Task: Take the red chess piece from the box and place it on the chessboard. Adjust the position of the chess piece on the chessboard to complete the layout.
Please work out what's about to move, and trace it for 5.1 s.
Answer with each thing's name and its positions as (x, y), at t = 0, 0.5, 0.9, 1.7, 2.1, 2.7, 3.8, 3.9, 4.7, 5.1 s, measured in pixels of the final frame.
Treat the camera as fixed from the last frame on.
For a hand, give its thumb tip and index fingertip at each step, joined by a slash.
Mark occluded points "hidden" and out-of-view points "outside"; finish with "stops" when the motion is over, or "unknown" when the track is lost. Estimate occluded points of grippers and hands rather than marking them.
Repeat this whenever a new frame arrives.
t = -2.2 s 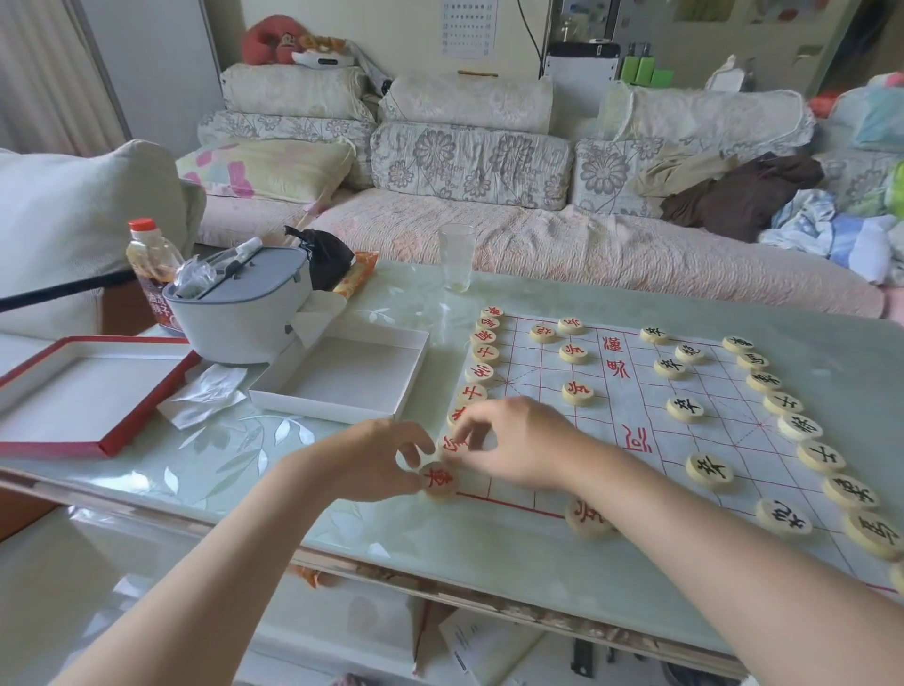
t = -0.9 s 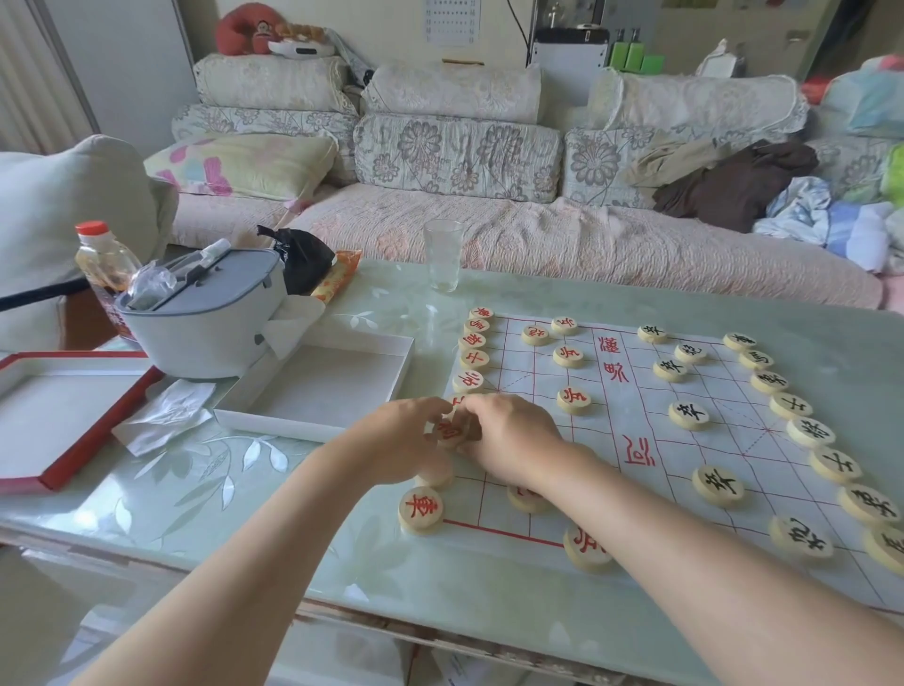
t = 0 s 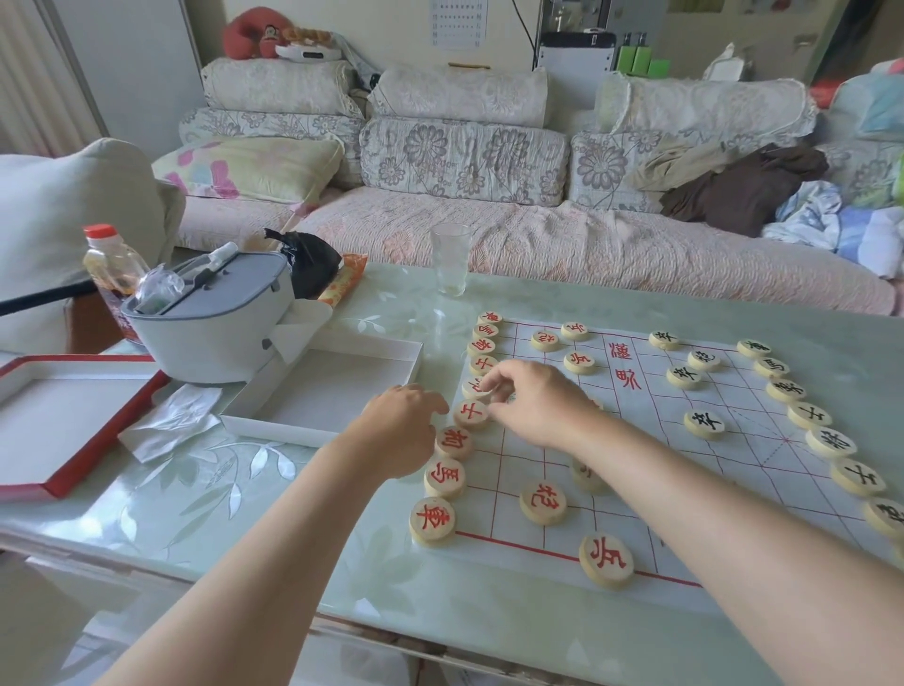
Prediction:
left hand: (428, 415)/(447, 398) (428, 405)/(465, 393) (458, 392)/(476, 366) (456, 362)/(476, 345) (453, 361)/(478, 353) (455, 344)/(476, 335) (457, 332)/(479, 328) (455, 330)/(476, 322) (467, 315)/(488, 302) (460, 315)/(483, 309)
right hand: (490, 405)/(482, 392) (466, 417)/(468, 409) (492, 382)/(489, 374) (493, 368)/(489, 358) (484, 364)/(483, 360) (470, 346)/(480, 342) (481, 330)/(485, 327) (485, 328)/(484, 325) (494, 322)/(488, 309) (490, 321)/(488, 306)

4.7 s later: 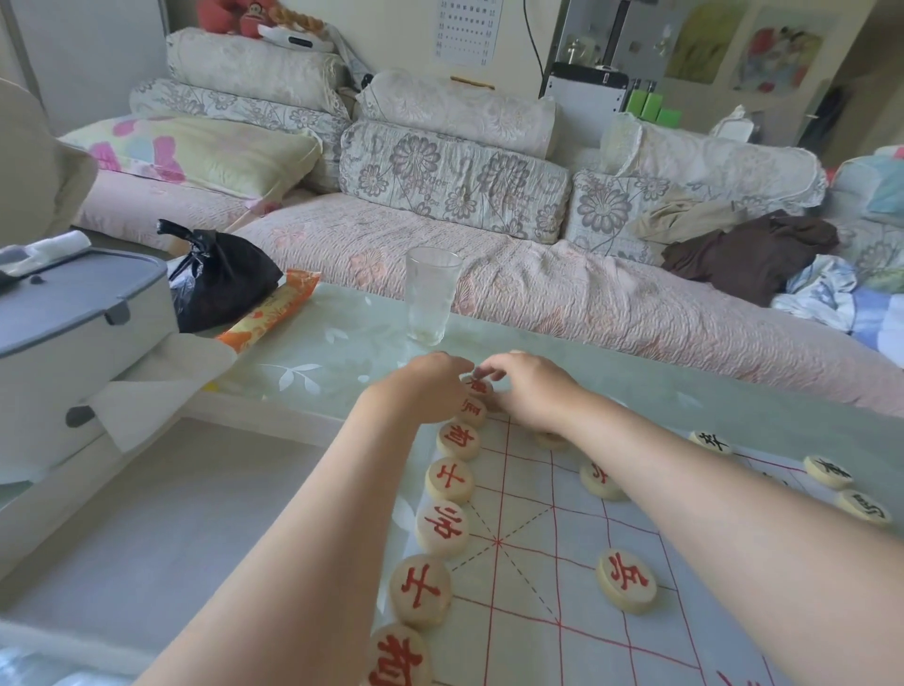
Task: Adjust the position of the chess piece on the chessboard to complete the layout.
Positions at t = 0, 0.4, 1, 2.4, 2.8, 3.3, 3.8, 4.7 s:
left hand: (445, 384)/(475, 366) (434, 382)/(467, 374) (460, 363)/(493, 346) (565, 441)/(567, 401) (566, 436)/(554, 407) (567, 435)/(554, 410) (583, 436)/(590, 420) (665, 474)/(669, 454)
right hand: (481, 395)/(475, 374) (475, 391)/(474, 368) (565, 379)/(545, 370) (591, 420)/(596, 382) (588, 421)/(589, 384) (589, 418)/(588, 385) (617, 442)/(600, 425) (680, 485)/(660, 454)

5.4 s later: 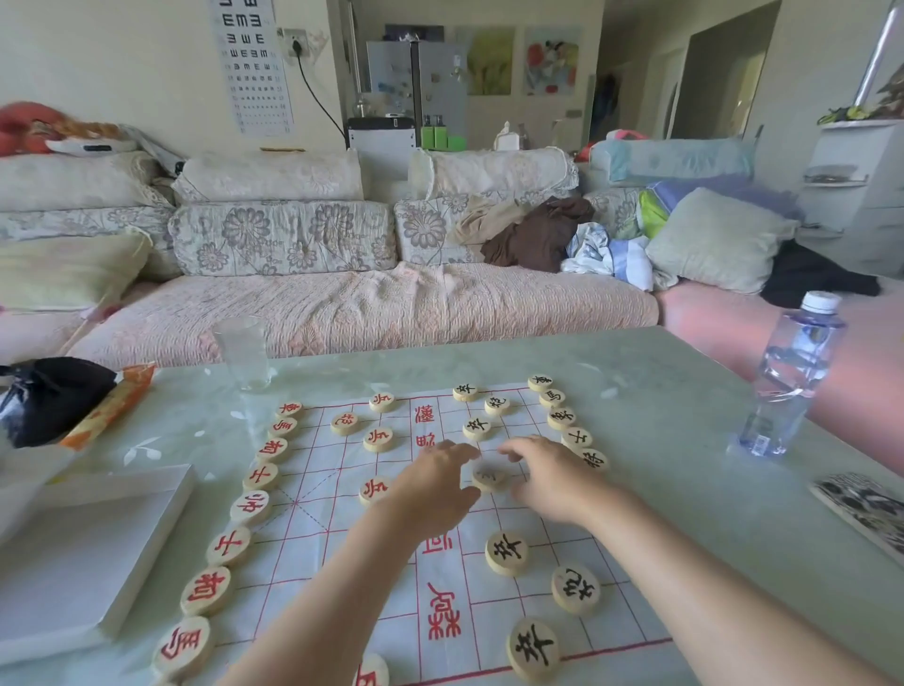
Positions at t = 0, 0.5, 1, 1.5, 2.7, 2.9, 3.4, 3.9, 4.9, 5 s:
left hand: (476, 483)/(480, 445) (478, 484)/(480, 460) (487, 517)/(490, 492) (504, 575)/(503, 526) outside/(531, 617) (542, 685)/(529, 620) outside/(528, 618) (606, 616)/(590, 566) (655, 592)/(672, 550) (651, 582)/(664, 536)
right hand: (512, 480)/(496, 443) (484, 485)/(477, 460) (523, 514)/(493, 502) (518, 577)/(513, 557) (583, 596)/(553, 543) (580, 609)/(561, 546) (567, 616)/(551, 563) (695, 611)/(687, 587) (700, 606)/(692, 569) (697, 564)/(687, 542)

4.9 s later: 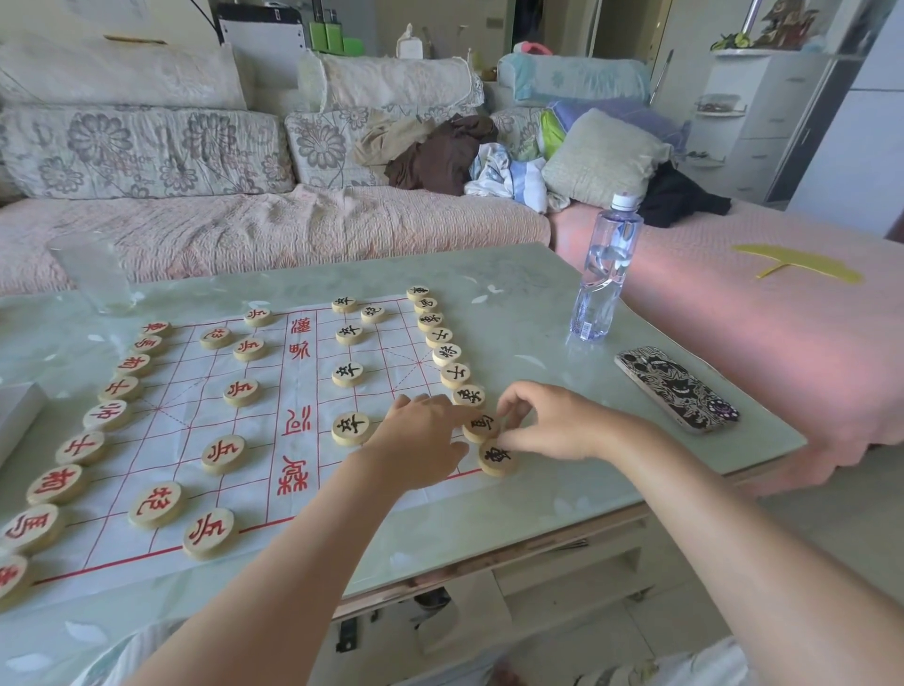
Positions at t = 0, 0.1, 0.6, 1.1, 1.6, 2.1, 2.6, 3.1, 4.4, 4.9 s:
left hand: (466, 436)/(486, 406) (465, 430)/(481, 397) (483, 429)/(475, 404) (439, 400)/(469, 375) (445, 393)/(463, 377) (428, 379)/(439, 359) (437, 376)/(455, 372) (443, 378)/(449, 369) (430, 351)/(442, 341) (414, 333)/(433, 311)
right hand: (495, 440)/(497, 417) (503, 414)/(501, 401) (494, 416)/(480, 410) (477, 391)/(474, 382) (477, 385)/(471, 380) (480, 369)/(471, 363) (467, 362)/(460, 365) (467, 364)/(459, 366) (458, 353)/(447, 340) (459, 329)/(451, 326)

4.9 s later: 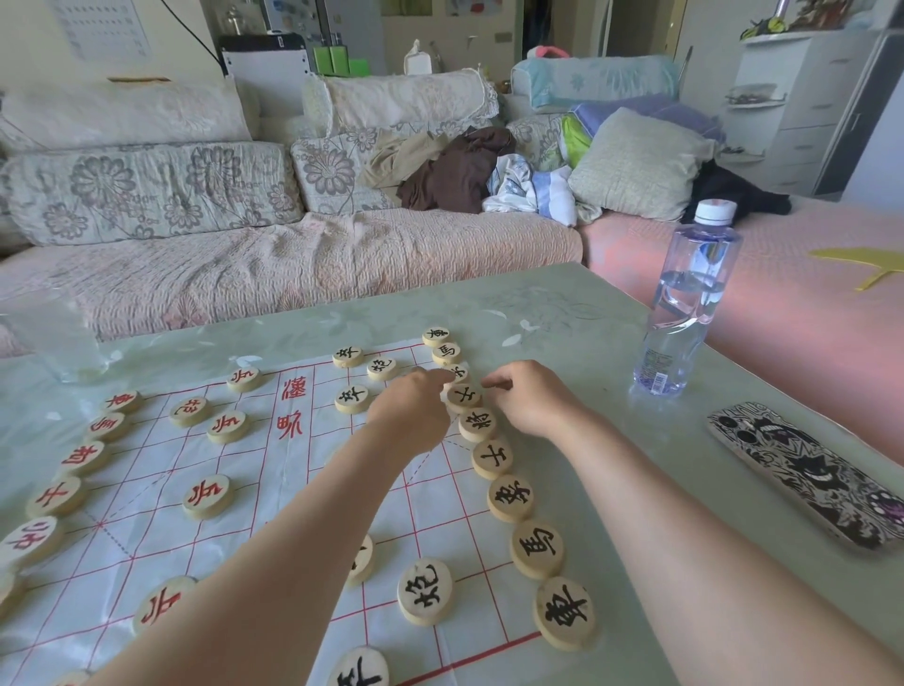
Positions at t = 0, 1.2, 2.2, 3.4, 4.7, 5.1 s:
black chariot chess piece: (436, 337) (436, 337) (436, 337) (436, 337) (441, 317) (436, 302)
left hand: (431, 399)/(455, 367) (435, 390)/(451, 372) (446, 375)/(451, 358) (429, 353)/(436, 341) (440, 308)/(435, 294) (424, 300)/(428, 299)
right hand: (489, 388)/(479, 383) (481, 373)/(476, 366) (466, 373)/(456, 363) (451, 351)/(436, 340) (444, 318)/(440, 304) (447, 315)/(437, 280)

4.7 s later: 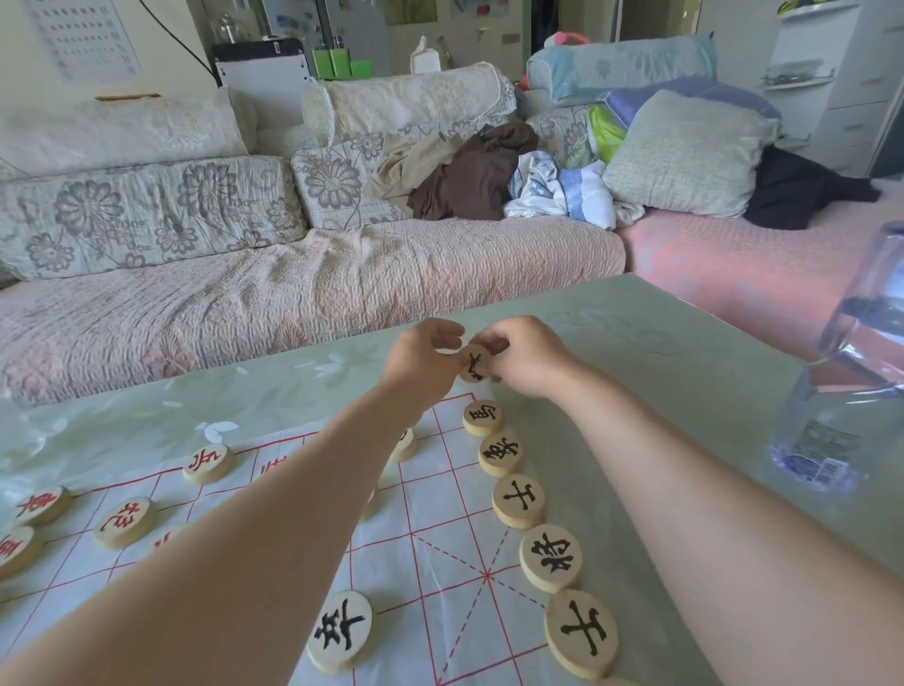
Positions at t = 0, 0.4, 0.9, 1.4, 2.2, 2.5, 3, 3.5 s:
black chariot chess piece: (473, 364) (466, 346) (473, 381) (468, 385) stops
left hand: (471, 351)/(462, 332) (449, 342)/(454, 338) (449, 381)/(457, 363) (452, 394)/(457, 374) (311, 436)/(331, 398) (344, 421)/(345, 386) (327, 439)/(342, 412) (329, 513)/(331, 476)
right hand: (477, 363)/(470, 344) (481, 362)/(465, 313) (461, 390)/(477, 390) (485, 379)/(471, 365) (378, 460)/(372, 426) (381, 461)/(379, 415) (370, 466)/(349, 427) (317, 520)/(327, 481)

